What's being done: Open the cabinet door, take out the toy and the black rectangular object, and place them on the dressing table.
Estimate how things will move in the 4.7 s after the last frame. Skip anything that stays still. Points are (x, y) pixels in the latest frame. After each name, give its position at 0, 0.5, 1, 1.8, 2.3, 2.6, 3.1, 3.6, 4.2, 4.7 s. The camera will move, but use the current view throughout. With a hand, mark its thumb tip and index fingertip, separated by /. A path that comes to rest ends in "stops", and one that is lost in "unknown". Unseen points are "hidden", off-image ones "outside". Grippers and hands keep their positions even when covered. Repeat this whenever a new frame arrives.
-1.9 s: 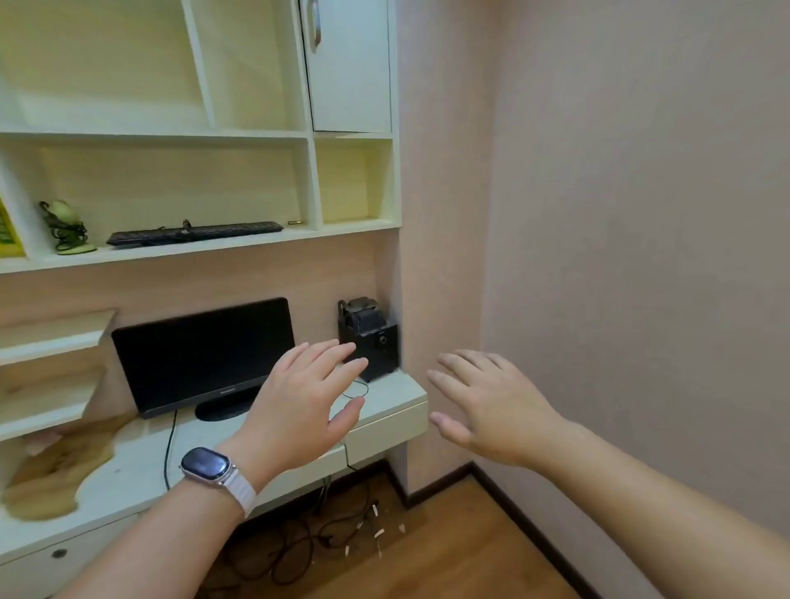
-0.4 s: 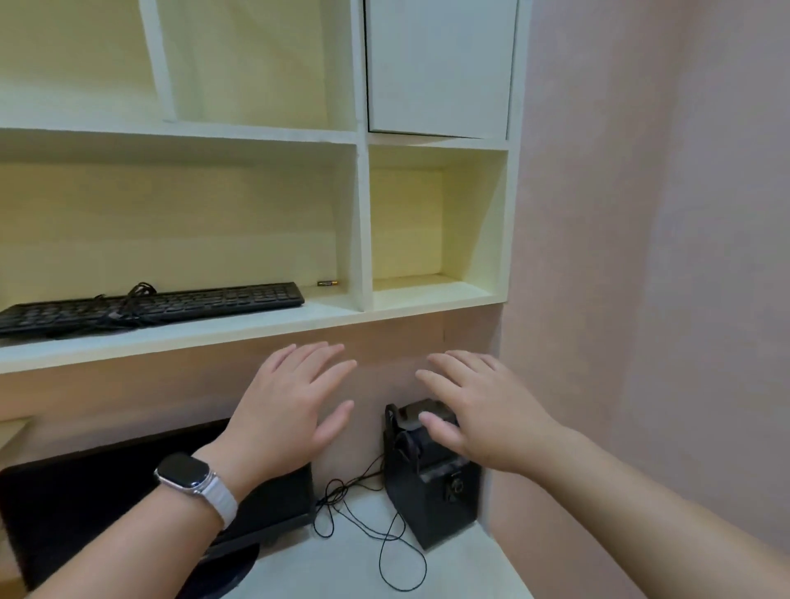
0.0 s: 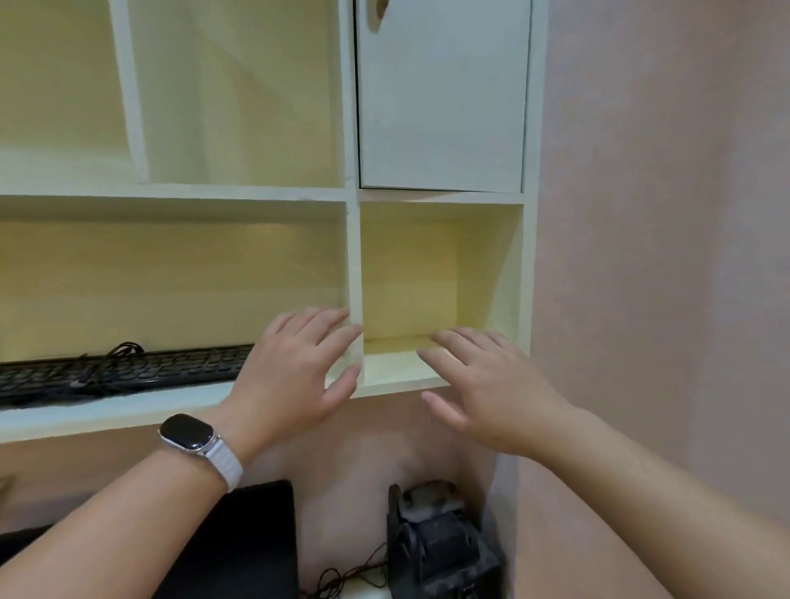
white cabinet door: (444, 89) (444, 89) (420, 45) outside outside outside outside (638, 6) stops
purple and white toy bubble gun: hidden hidden hidden (390, 145) (390, 145) (390, 145) (390, 145) (390, 145) (404, 147) (415, 121)
left hand: (352, 366)/(350, 333) (348, 235)/(347, 215) (348, 223)/(346, 196) (354, 229)/(353, 196) (360, 235)/(353, 198) (361, 236)/(352, 196) (362, 235)/(354, 197) (406, 164)/(409, 143) (391, 168)/(419, 135) (408, 146)/(425, 106)
right hand: (430, 393)/(433, 359) (373, 230)/(376, 198) (372, 194)/(374, 163) (396, 158)/(400, 147) (504, 134)/(510, 128) (614, 127)/(609, 127) (656, 136)/(653, 128) (492, 177)/(488, 166) (451, 175)/(454, 170) (477, 169)/(472, 164)

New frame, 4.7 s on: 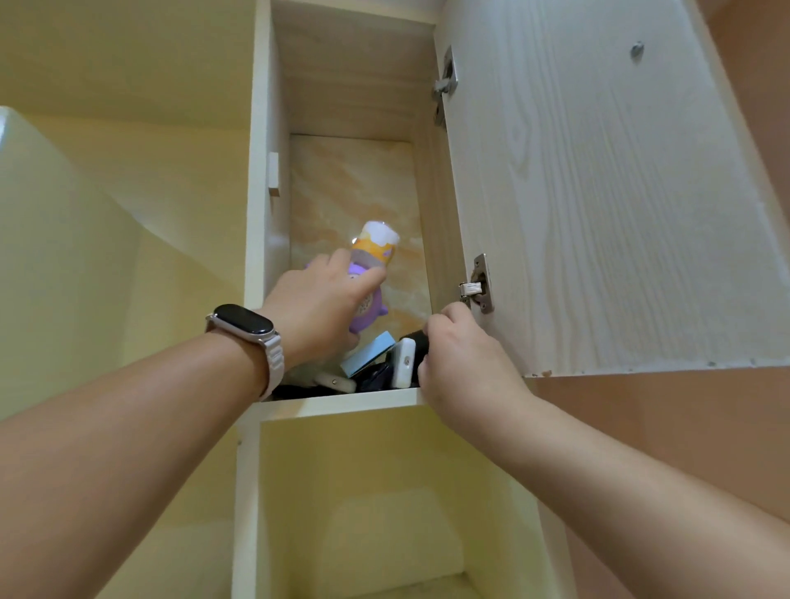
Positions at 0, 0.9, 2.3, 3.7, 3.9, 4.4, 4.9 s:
purple and white toy bubble gun: (364, 296) (352, 288) outside hidden hidden hidden hidden
black rectangular power bank: (418, 350) (436, 331) outside hidden hidden hidden hidden
left hand: (351, 328)/(369, 282) (370, 337)/(361, 255) outside/(340, 561) unknown
right hand: (441, 353)/(432, 348) (446, 362)/(444, 321) outside unknown

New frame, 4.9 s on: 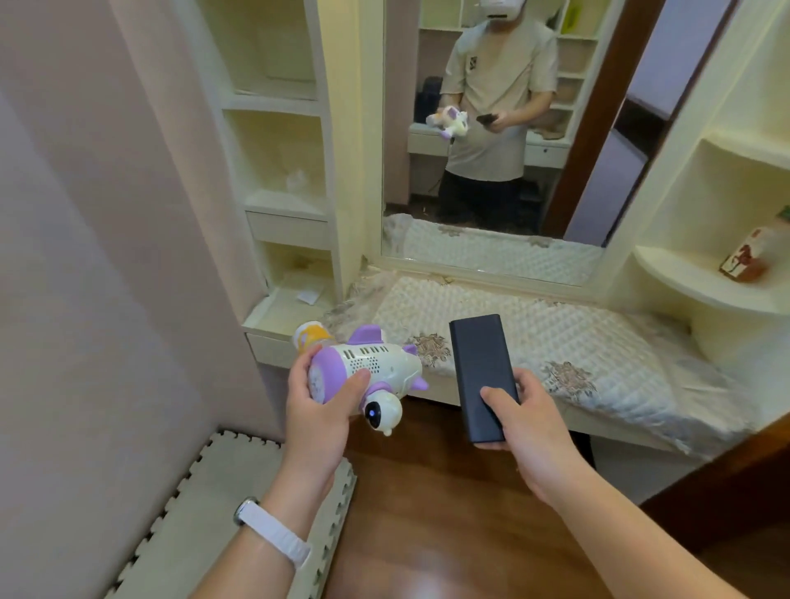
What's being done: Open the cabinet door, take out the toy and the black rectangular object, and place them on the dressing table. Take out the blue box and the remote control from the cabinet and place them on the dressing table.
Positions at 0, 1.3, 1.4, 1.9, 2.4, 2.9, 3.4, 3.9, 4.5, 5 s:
purple and white toy bubble gun: (364, 372) (424, 270) (418, 274) (397, 272) (396, 273) (404, 274) (408, 280) (408, 280) hidden hidden
black rectangular power bank: (485, 377) (468, 289) (462, 292) (443, 293) (436, 302) (435, 294) (436, 294) (436, 294) hidden hidden
left hand: (363, 369)/(324, 340) (432, 266)/(407, 255) (425, 270)/(400, 259) (403, 268)/(380, 264) (405, 268)/(378, 267) (410, 277)/(390, 270) (417, 281)/(402, 277) (408, 329)/(387, 325) outside unknown
right hand: (483, 383)/(488, 373) (474, 281)/(474, 280) (467, 283)/(468, 282) (444, 284)/(446, 285) (436, 294)/(439, 295) (443, 288)/(444, 288) (451, 290)/(443, 285) (428, 310)/(412, 306) (267, 593)/(231, 566) outside

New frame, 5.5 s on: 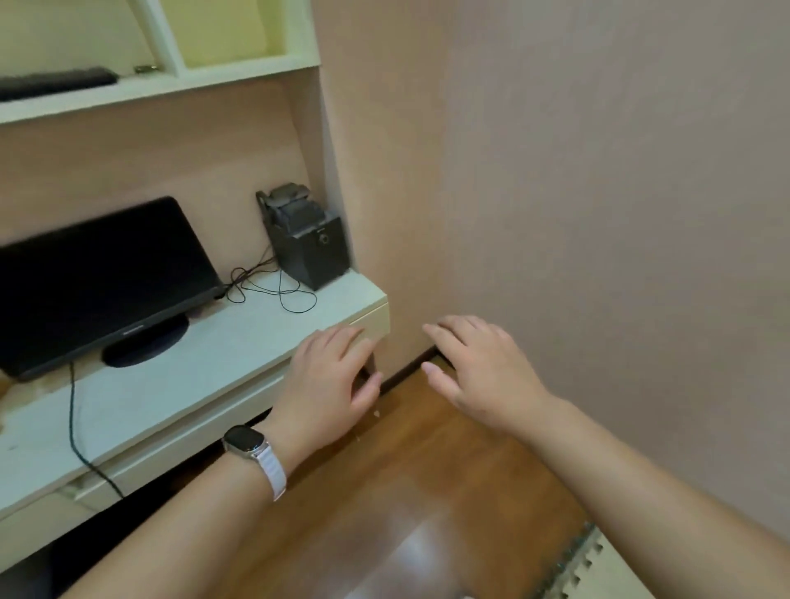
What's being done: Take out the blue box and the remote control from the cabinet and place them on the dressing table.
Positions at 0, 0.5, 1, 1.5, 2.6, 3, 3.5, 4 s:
left hand: (375, 376)/(370, 341) (327, 305)/(315, 280) (224, 236)/(218, 215) (189, 127)/(185, 103) outside outside outside outside
right hand: (428, 365)/(433, 334) (379, 280)/(377, 261) (259, 214)/(267, 199) (235, 117)/(248, 103) outside outside outside outside

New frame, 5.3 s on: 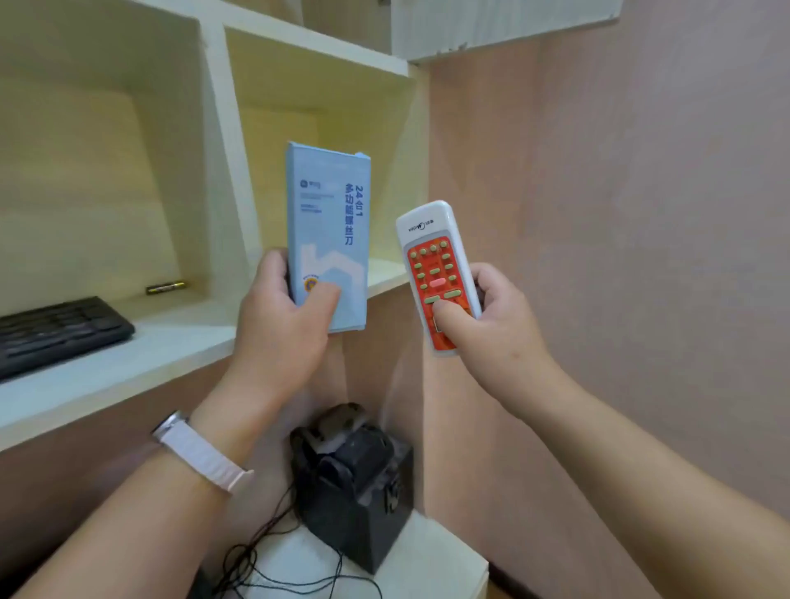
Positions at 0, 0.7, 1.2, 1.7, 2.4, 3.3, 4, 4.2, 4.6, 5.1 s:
light blue box: (330, 237) outside hidden hidden hidden hidden hidden hidden hidden hidden
white and red remote control: (439, 277) outside hidden hidden hidden hidden hidden hidden hidden hidden
left hand: (330, 279)/(322, 268) outside/(777, 517) unknown
right hand: (440, 307)/(438, 292) outside unknown

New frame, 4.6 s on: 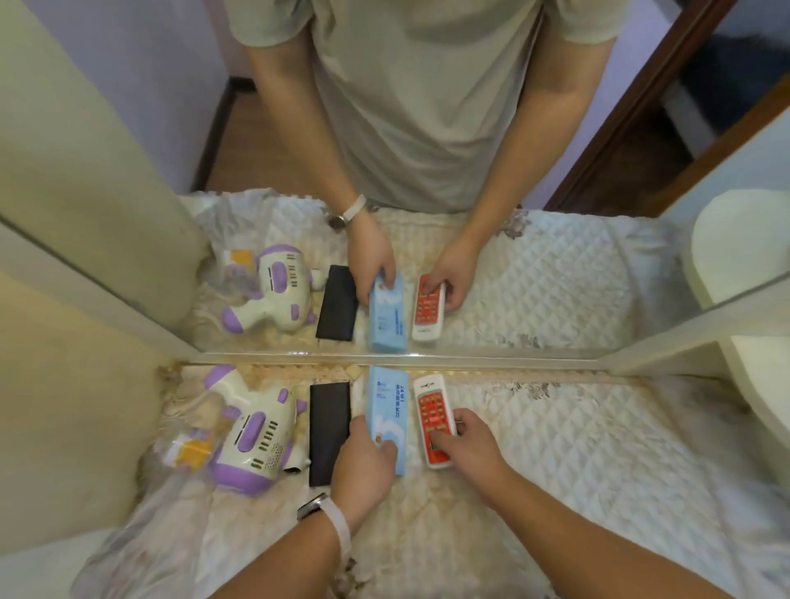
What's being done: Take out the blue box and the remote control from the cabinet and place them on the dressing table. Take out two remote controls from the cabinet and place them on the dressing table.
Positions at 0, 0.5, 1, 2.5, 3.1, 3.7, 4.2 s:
light blue box: (388, 419) (386, 430) (423, 465) hidden hidden hidden hidden
white and red remote control: (436, 420) (433, 426) (474, 441) hidden hidden hidden hidden
left hand: (387, 436)/(375, 424) (382, 454)/(368, 424) (381, 559)/(356, 510) unknown
right hand: (431, 437)/(437, 426) (446, 436)/(444, 422) (430, 524)/(408, 476) unknown

